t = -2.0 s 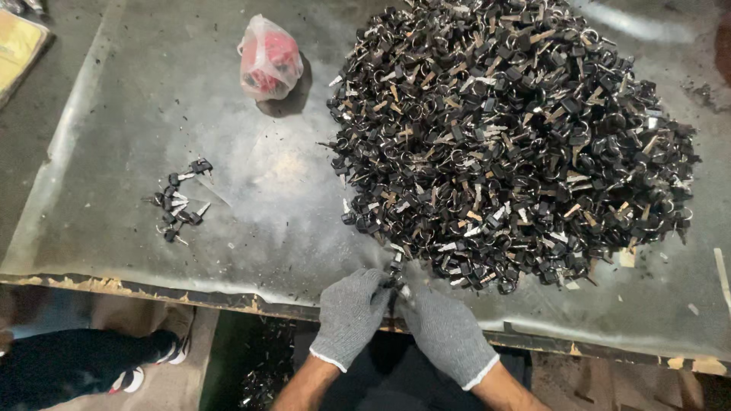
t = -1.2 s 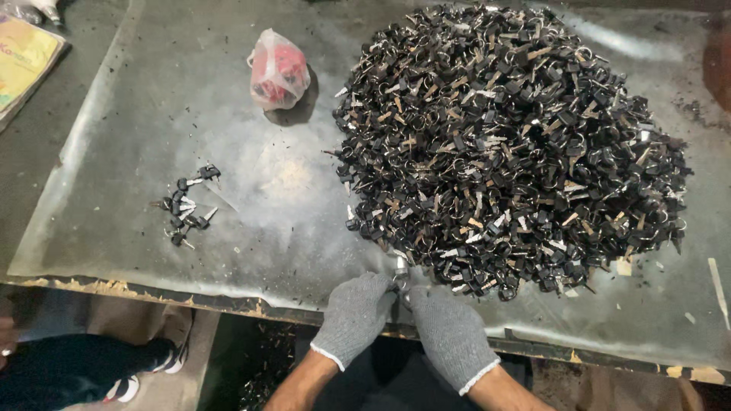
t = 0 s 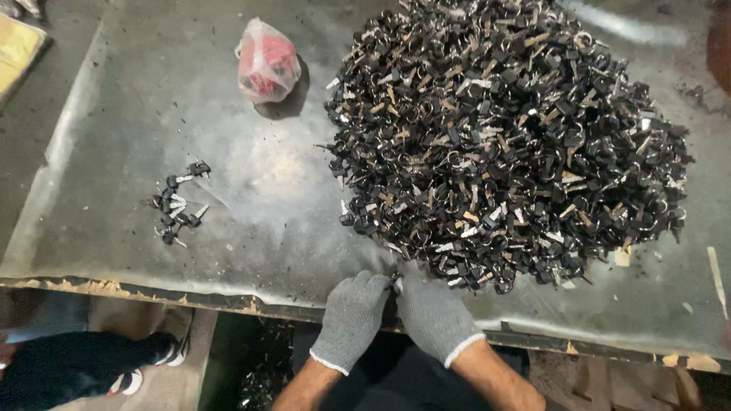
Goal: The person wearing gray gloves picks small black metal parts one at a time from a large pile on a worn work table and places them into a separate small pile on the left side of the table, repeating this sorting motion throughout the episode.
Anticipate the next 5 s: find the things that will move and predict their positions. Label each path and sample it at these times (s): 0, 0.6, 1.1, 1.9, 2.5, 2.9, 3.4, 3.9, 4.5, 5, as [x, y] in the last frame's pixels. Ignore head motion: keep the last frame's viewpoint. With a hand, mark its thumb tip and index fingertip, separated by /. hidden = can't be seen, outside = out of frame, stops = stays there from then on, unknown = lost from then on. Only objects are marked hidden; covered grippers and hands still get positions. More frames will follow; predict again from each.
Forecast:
small metal hand tool: [399, 287] [405, 279] [399, 295] [407, 292] [417, 287] [424, 304] [410, 294] [406, 288] [404, 285] [406, 281]
left hand: [383, 292]/[385, 284] [380, 293]/[376, 266] [384, 300]/[380, 301] [389, 300]/[382, 301] [381, 304]/[378, 292] [385, 286]/[379, 274] [384, 293]/[387, 280] [385, 295]/[390, 281] [381, 296]/[385, 269] [384, 297]/[389, 282]
right hand: [407, 290]/[413, 272] [396, 294]/[403, 279] [411, 304]/[415, 300] [415, 303]/[424, 295] [397, 290]/[415, 265] [417, 314]/[423, 284] [405, 312]/[413, 270] [410, 303]/[419, 281] [399, 302]/[403, 283] [416, 300]/[424, 294]

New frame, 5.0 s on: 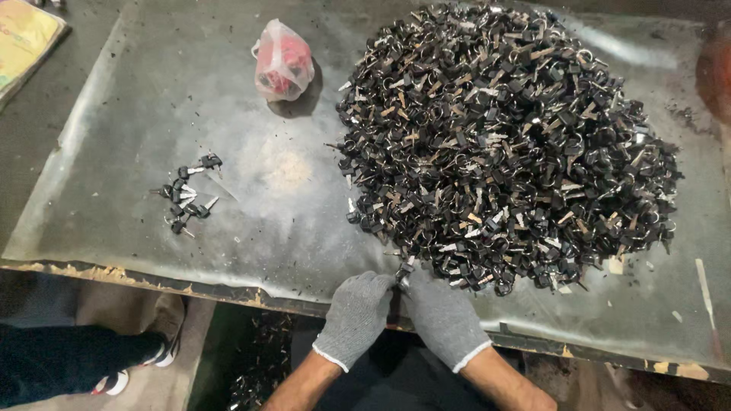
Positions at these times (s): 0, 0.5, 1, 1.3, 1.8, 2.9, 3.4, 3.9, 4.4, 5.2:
black-headed keys on a ring: [403, 273] [403, 286] [405, 286] [405, 284] [210, 176] stops
small metal hand tool: [405, 283] [402, 299] [405, 304] [409, 293] [408, 290] [401, 293] [408, 292] [415, 290] [404, 288] [397, 294]
left hand: [384, 296]/[389, 282] [387, 305]/[383, 299] [387, 303]/[385, 300] [391, 304]/[382, 307] [391, 264]/[387, 246] [382, 294]/[382, 285] [382, 298]/[383, 289] [383, 297]/[386, 282] [383, 295]/[389, 283] [379, 302]/[388, 280]
right hand: [414, 302]/[422, 296] [413, 308]/[416, 303] [417, 319]/[416, 304] [404, 310]/[408, 293] [411, 304]/[414, 257] [414, 307]/[415, 294] [416, 299]/[416, 292] [412, 301]/[416, 295] [407, 302]/[416, 298] [406, 306]/[410, 299]

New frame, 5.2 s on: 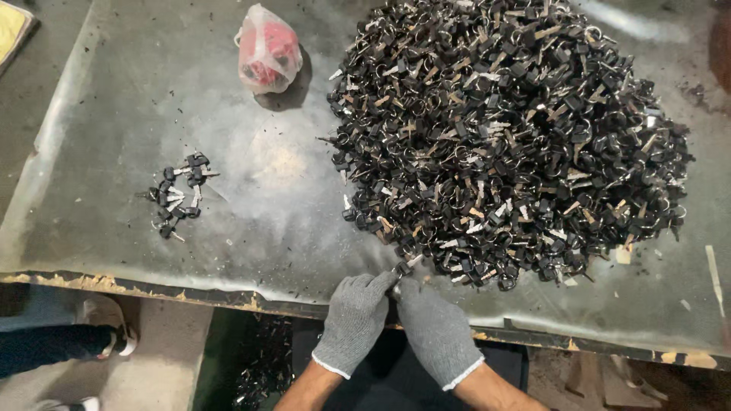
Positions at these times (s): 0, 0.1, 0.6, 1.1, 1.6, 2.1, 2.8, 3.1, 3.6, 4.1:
black-headed keys on a ring: [401, 271] [401, 272] [398, 290] [401, 283] [403, 287] [404, 282] [415, 272] [405, 272] [399, 268] [400, 266]
small metal hand tool: [397, 290] [396, 289] [403, 299] [406, 288] [408, 293] [405, 293] [422, 293] [420, 300] [407, 298] [400, 288]
left hand: [380, 299]/[388, 276] [380, 296]/[387, 275] [387, 303]/[381, 300] [389, 301]/[380, 301] [384, 296]/[384, 284] [384, 298]/[382, 291] [416, 271]/[400, 263] [388, 291]/[388, 264] [380, 291]/[376, 269] [382, 295]/[386, 282]
right hand: [408, 301]/[411, 294] [402, 306]/[410, 294] [416, 308]/[422, 301] [407, 302]/[418, 288] [412, 311]/[424, 299] [402, 309]/[415, 296] [420, 306]/[428, 282] [415, 313]/[423, 292] [405, 318]/[409, 267] [410, 301]/[411, 268]

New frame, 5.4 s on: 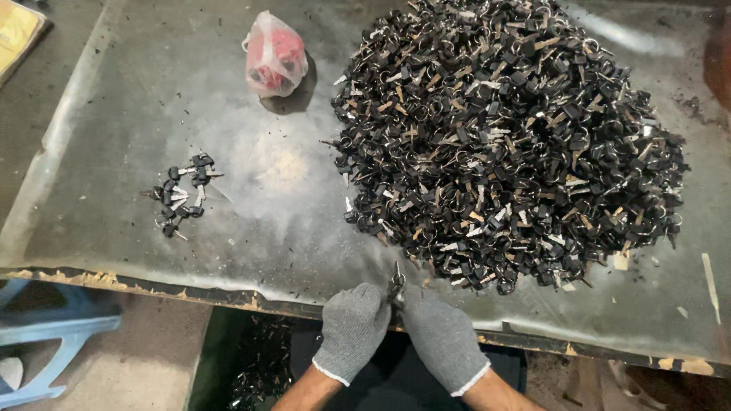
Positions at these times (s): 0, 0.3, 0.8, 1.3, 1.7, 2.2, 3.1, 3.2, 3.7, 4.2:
black-headed keys on a ring: [396, 283] [396, 286] [209, 209] stops
black-headed keys on a ring: hidden hidden hidden [394, 269] [396, 273] [398, 277] [406, 280] [406, 279] [401, 284] [405, 277]
small metal hand tool: [400, 299] [405, 294] [412, 291] [419, 287] [398, 287] [404, 288] [414, 295] [406, 299] [402, 323] [417, 299]
left hand: [387, 304]/[379, 303] [388, 300]/[380, 303] [414, 262]/[401, 244] [388, 293]/[389, 275] [379, 295]/[383, 283] [381, 298]/[387, 284] [387, 296]/[382, 290] [386, 298]/[380, 294] [394, 286]/[407, 271] [394, 295]/[387, 277]
right hand: [415, 308]/[416, 298] [411, 301]/[415, 255] [411, 306]/[422, 265] [418, 305]/[430, 298] [408, 296]/[416, 266] [400, 306]/[413, 296] [412, 310]/[421, 284] [410, 313]/[414, 297] [404, 341]/[407, 317] [418, 317]/[429, 291]

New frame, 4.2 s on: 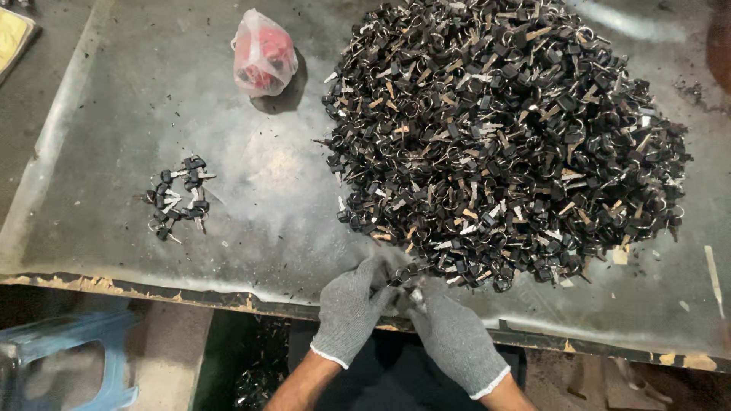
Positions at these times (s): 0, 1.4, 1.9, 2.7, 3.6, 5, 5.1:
small metal hand tool: [416, 297] [417, 288] [406, 283] [408, 288] [402, 284] [411, 274] [394, 293]
left hand: [392, 293]/[384, 275] [389, 287]/[381, 269] [387, 289]/[392, 276] [386, 291]/[392, 280] [386, 292]/[389, 283] [380, 290]/[375, 262] [379, 297]/[384, 273]
right hand: [416, 315]/[428, 288] [412, 297]/[413, 288] [408, 303]/[413, 281] [414, 301]/[424, 294] [411, 296]/[416, 282] [417, 293]/[419, 283] [408, 304]/[407, 286]

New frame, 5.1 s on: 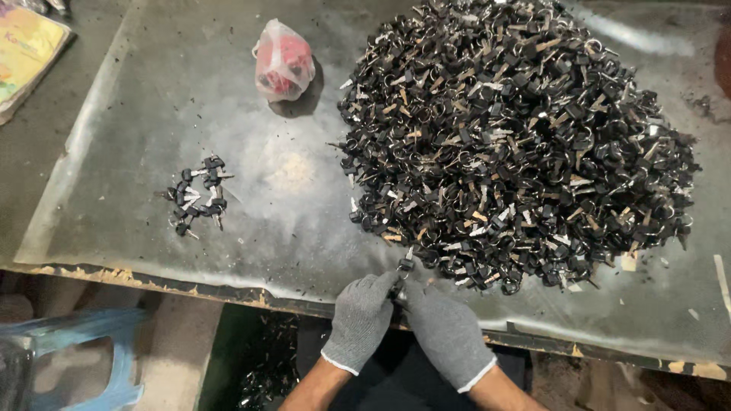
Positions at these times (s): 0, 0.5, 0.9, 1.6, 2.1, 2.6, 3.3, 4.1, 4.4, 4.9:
black-headed keys on a ring: [404, 269] [406, 283] [403, 280] [223, 217] stops
black-headed keys on a ring: hidden hidden hidden hidden [416, 271] [396, 271] [409, 274] [407, 284] stops
small metal hand tool: [402, 295] [417, 295] [413, 291] [410, 294] [425, 283] [405, 285] [410, 285] [417, 294] [405, 296] [428, 300]
left hand: [387, 298]/[392, 274] [392, 296]/[388, 291] [394, 302]/[390, 301] [386, 260]/[384, 246] [397, 290]/[404, 269] [389, 290]/[393, 278] [392, 292]/[396, 279] [392, 296]/[386, 290] [392, 304]/[389, 301] [381, 308]/[390, 286]
right hand: [416, 306]/[415, 289] [419, 310]/[426, 286] [408, 308]/[415, 262] [411, 304]/[419, 261] [425, 303]/[433, 292] [412, 292]/[425, 277] [416, 297]/[430, 291] [420, 315]/[421, 305] [404, 312]/[415, 306] [424, 316]/[436, 291]

